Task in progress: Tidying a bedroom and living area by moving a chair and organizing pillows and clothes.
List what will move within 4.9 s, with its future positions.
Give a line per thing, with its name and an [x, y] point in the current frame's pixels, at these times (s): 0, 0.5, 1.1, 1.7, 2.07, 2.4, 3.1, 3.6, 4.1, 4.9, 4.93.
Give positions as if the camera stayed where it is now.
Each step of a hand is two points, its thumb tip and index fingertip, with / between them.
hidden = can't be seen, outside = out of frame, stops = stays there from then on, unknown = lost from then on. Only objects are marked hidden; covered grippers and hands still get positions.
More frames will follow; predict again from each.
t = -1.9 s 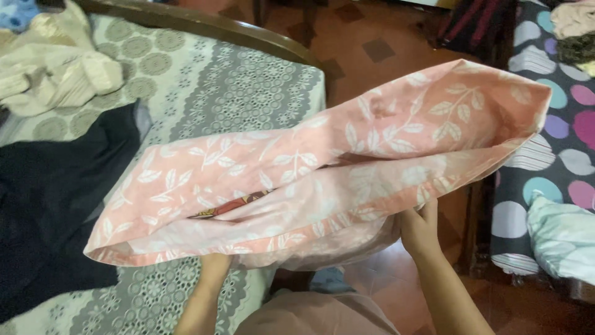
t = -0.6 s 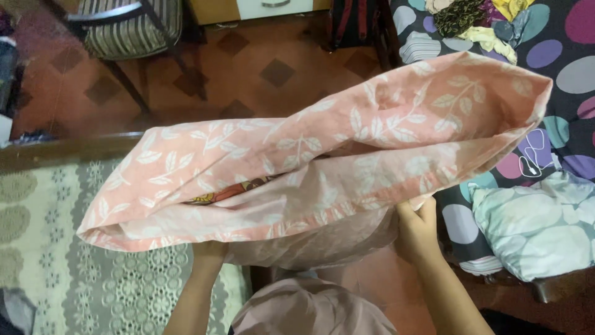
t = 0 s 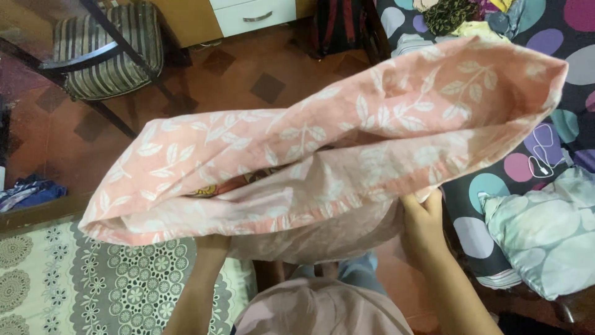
pink leaf-print pillow: [316, 163] [337, 124] [363, 105] [392, 60] [401, 35] [394, 37] outside outside [448, 14] [455, 60] [457, 60]
left hand: [231, 222]/[223, 205] [256, 182]/[249, 171] [292, 156]/[287, 148] [318, 98]/[316, 91] [332, 60]/[320, 48] [335, 46]/[336, 40] [379, 16]/[375, 14] outside outside outside/[392, 2] outside/[392, 3]
right hand: [403, 194]/[406, 190] [428, 128]/[421, 124] [467, 104]/[460, 107] [480, 52]/[476, 51] [486, 27]/[487, 21] [483, 16]/[492, 8] outside outside [459, 1]/outside [511, 30]/[536, 33] [516, 29]/[540, 33]

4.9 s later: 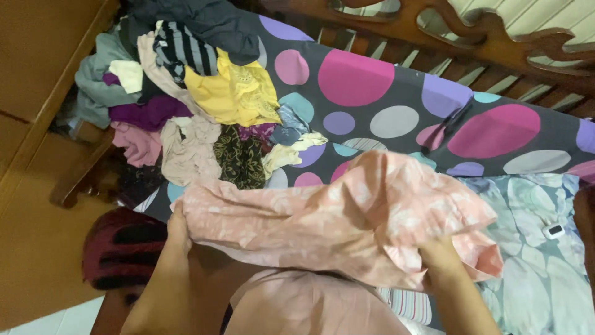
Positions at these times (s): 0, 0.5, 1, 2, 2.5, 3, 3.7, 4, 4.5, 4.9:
pink leaf-print pillow: [335, 226] [322, 201] [316, 183] [362, 216] stops
left hand: [179, 200]/[193, 199] [191, 169]/[194, 177] [228, 155]/[220, 149] [340, 205]/[342, 166] [403, 270]/[421, 225] [446, 324]/[482, 280] outside outside outside outside
right hand: [406, 234]/[421, 204] [415, 183]/[432, 170] [407, 180]/[427, 168] [378, 212]/[403, 186] [446, 282]/[496, 265] outside outside outside outside outside

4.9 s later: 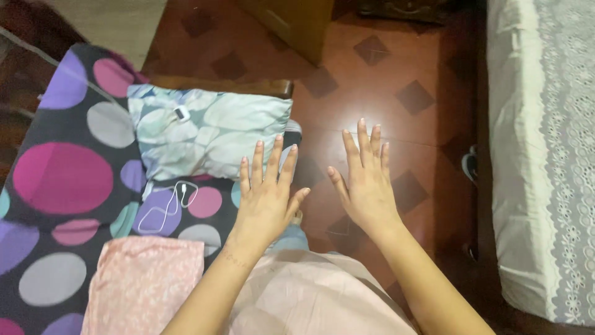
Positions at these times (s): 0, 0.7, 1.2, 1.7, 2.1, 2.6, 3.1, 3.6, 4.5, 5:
left hand: [308, 192]/[293, 147] [308, 165]/[308, 121] [321, 162]/[325, 117] [369, 150]/[373, 104] [406, 133]/[412, 87] [439, 115]/[448, 74] [468, 89]/[484, 49] [491, 66]/[514, 28] [522, 53]/[550, 16] [558, 51]/[583, 18]
right hand: [329, 170]/[349, 131] [335, 145]/[362, 113] [350, 149]/[381, 119] [395, 138]/[429, 108] [435, 124]/[468, 93] [472, 102]/[505, 75] [499, 85]/[537, 62] [517, 68]/[559, 52] [545, 58]/[587, 44] [588, 57]/outside

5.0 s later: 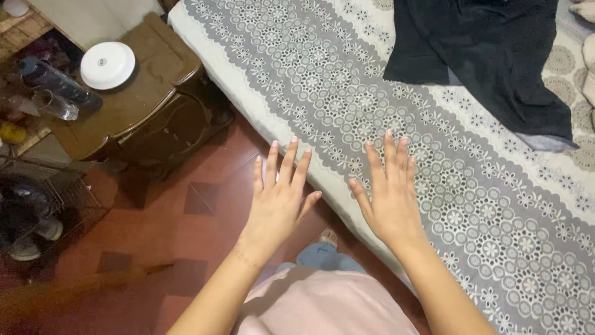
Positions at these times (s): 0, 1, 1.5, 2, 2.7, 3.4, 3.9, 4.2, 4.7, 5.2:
left hand: [320, 194]/[306, 150] [274, 112]/[254, 76] [217, 84]/[198, 49] [185, 69]/[165, 36] [203, 9]/outside outside outside outside outside outside
right hand: [351, 182]/[370, 143] [329, 91]/[342, 56] [266, 67]/[277, 32] [221, 53]/[228, 18] outside outside outside outside outside outside

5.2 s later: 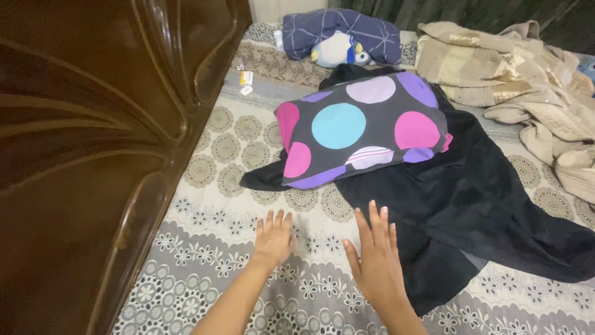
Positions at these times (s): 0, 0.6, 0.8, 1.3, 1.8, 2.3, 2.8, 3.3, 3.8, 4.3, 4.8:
dark polka-dot pillow: [361, 128] [361, 128] [357, 122] [356, 118] [348, 112] [353, 120] [362, 200] outside outside outside outside
left hand: [292, 237]/[288, 211] [294, 200]/[285, 185] [296, 192]/[282, 179] [294, 184]/[284, 185] [291, 173]/[294, 179] [323, 204]/[318, 217] [343, 296]/[339, 294] outside outside [255, 296]/[259, 292] outside
right hand: [345, 241]/[360, 210] [338, 213]/[349, 188] [341, 212]/[353, 188] [346, 214]/[358, 191] [346, 221]/[359, 198] [346, 237]/[357, 201] [341, 293]/[344, 252] outside outside outside outside

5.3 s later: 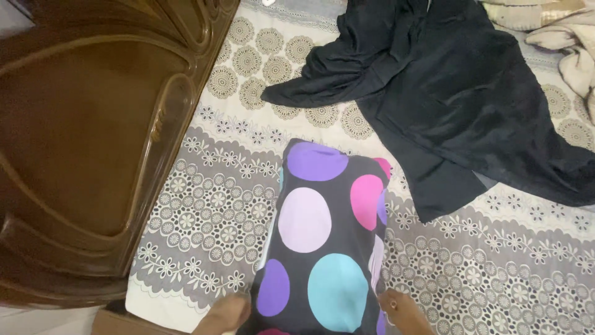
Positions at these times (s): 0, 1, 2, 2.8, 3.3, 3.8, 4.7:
dark polka-dot pillow: [325, 247] [323, 242] [317, 246] [361, 276] outside outside outside
left hand: [243, 311]/[245, 309] [277, 252]/[269, 257] [284, 225]/[262, 234] [313, 246]/[303, 262] [406, 307]/[387, 317] outside outside
right hand: [379, 296]/[380, 295] [372, 273]/[375, 279] [365, 248]/[369, 264] [436, 315]/[416, 326] outside outside outside

